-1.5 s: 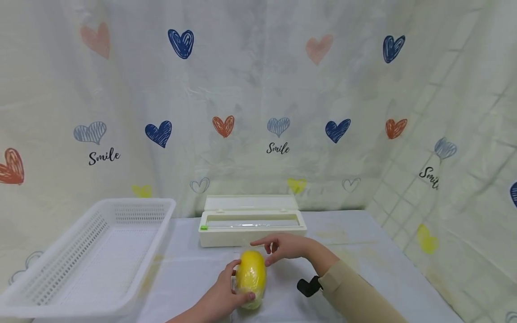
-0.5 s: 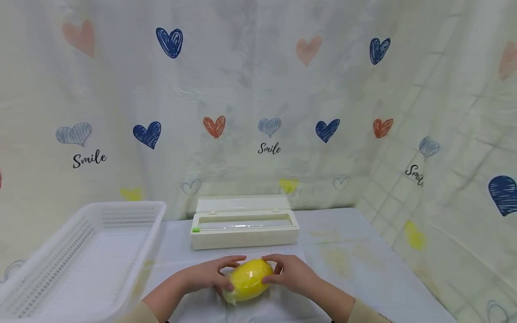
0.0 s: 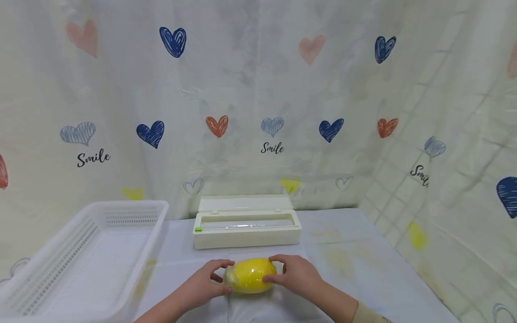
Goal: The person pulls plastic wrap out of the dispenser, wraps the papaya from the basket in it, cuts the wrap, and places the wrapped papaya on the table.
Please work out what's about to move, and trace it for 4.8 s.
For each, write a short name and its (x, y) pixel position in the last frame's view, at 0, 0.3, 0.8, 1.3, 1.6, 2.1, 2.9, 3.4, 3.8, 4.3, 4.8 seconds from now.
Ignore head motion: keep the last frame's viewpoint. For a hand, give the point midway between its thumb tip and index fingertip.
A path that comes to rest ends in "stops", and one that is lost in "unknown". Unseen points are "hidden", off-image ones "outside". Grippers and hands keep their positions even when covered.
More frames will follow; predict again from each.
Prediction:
left hand: (241, 276) (243, 275) (242, 274) (242, 267) (242, 260) (243, 265) (257, 267) (252, 278) (246, 312) (256, 299) (253, 290)
right hand: (272, 272) (271, 265) (269, 268) (269, 270) (271, 274) (271, 273) (265, 270) (270, 273) (281, 297) (271, 299) (271, 281)

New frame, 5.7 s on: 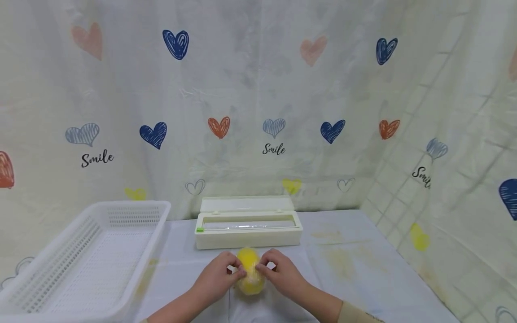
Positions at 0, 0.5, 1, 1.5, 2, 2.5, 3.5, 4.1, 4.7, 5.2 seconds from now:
left hand: (251, 273) (256, 268) (255, 270) (255, 267) (256, 265) (256, 266) (253, 267) (254, 266) (242, 258) (244, 263)
right hand: (264, 270) (262, 267) (264, 268) (263, 267) (261, 271) (262, 267) (263, 274) (263, 274) (270, 271) (275, 265)

